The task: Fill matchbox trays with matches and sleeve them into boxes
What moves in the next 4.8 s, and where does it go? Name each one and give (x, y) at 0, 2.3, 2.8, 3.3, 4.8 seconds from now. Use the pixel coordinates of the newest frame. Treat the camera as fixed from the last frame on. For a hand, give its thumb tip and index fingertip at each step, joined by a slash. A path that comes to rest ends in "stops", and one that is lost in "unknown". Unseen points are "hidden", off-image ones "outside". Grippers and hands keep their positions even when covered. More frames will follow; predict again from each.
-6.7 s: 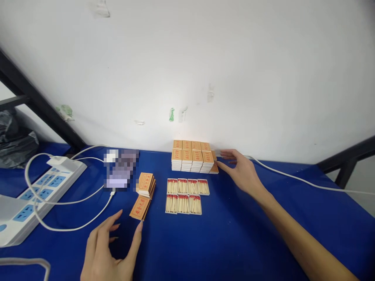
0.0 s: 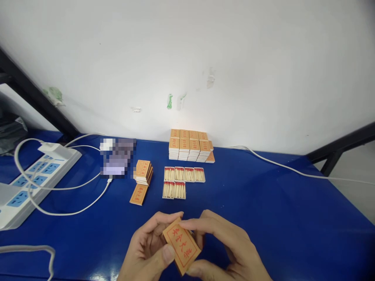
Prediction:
orange matchbox sleeve: (182, 245) (212, 155) stops
tray of red-tipped matches: (199, 174) (199, 174) (199, 174) (199, 174) (203, 201)
right hand: (182, 271)/(180, 228) (212, 159)/(215, 147) (212, 159)/(215, 147) (218, 163)/(220, 152) (203, 207)/(199, 196)

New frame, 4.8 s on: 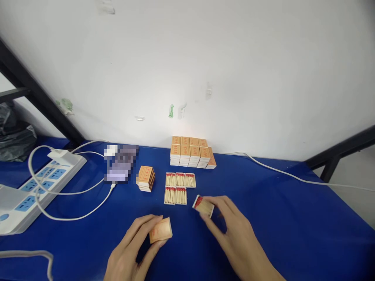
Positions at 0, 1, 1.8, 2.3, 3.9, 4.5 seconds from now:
orange matchbox sleeve: hidden (168, 240) (176, 248) (179, 250) (211, 149) (211, 149)
tray of red-tipped matches: (203, 207) (189, 237) (191, 252) (184, 270) hidden hidden
right hand: (204, 213)/(200, 202) (195, 260)/(181, 226) (191, 268)/(183, 235) outside/(179, 236) (211, 152)/(214, 148) (213, 173)/(210, 171)

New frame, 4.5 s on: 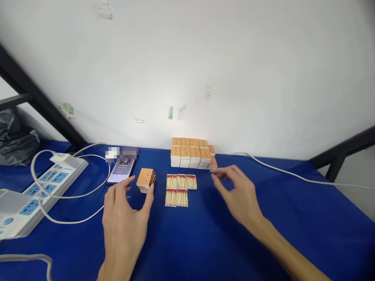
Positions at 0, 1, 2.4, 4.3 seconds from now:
orange matchbox sleeve: (145, 177) hidden (170, 243) (177, 244)
tray of red-tipped matches: (192, 182) (202, 193) (194, 239) (183, 269)
right hand: (215, 174)/(212, 172) (207, 196)/(205, 185) (205, 255)/(189, 236) unknown

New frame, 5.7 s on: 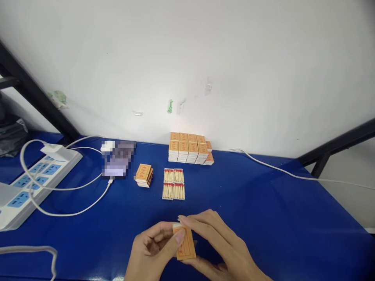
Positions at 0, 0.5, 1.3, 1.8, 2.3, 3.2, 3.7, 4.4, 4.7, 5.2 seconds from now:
orange matchbox sleeve: (185, 242) (185, 241) (187, 238) (214, 157) (211, 155) stops
orange matchbox sleeve: (143, 172) (143, 172) (143, 172) (143, 172) (143, 172) (143, 172) (149, 187) (156, 203) (159, 210) (163, 222)
tray of red-tipped matches: (179, 191) (179, 191) (179, 191) (179, 191) (179, 191) (179, 191) (179, 191) (182, 193) (191, 199) (188, 202)
left hand: (185, 230)/(186, 225) (184, 228)/(186, 226) (193, 232)/(190, 227) unknown
right hand: (186, 256)/(182, 221) (184, 257)/(183, 221) (195, 255)/(188, 224) (215, 162)/(217, 151) (212, 160)/(213, 150) (198, 188)/(194, 180) (183, 201)/(182, 184) (187, 203)/(184, 183) (200, 211)/(192, 185) (191, 206)/(192, 201)

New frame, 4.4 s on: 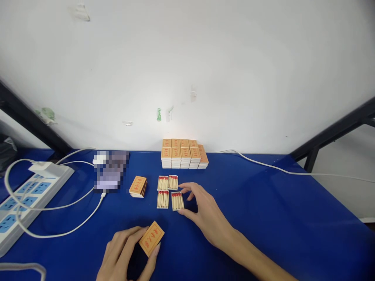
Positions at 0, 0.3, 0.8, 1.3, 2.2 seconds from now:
orange matchbox sleeve: (149, 215) (152, 222) (158, 234) (167, 237) (167, 245)
tray of red-tipped matches: (178, 201) (186, 207) (183, 210) (188, 235) (189, 240)
right hand: (183, 211)/(179, 190) (196, 218)/(186, 192) (187, 214)/(188, 209) (193, 239)/(185, 225) (209, 249)/(183, 229)

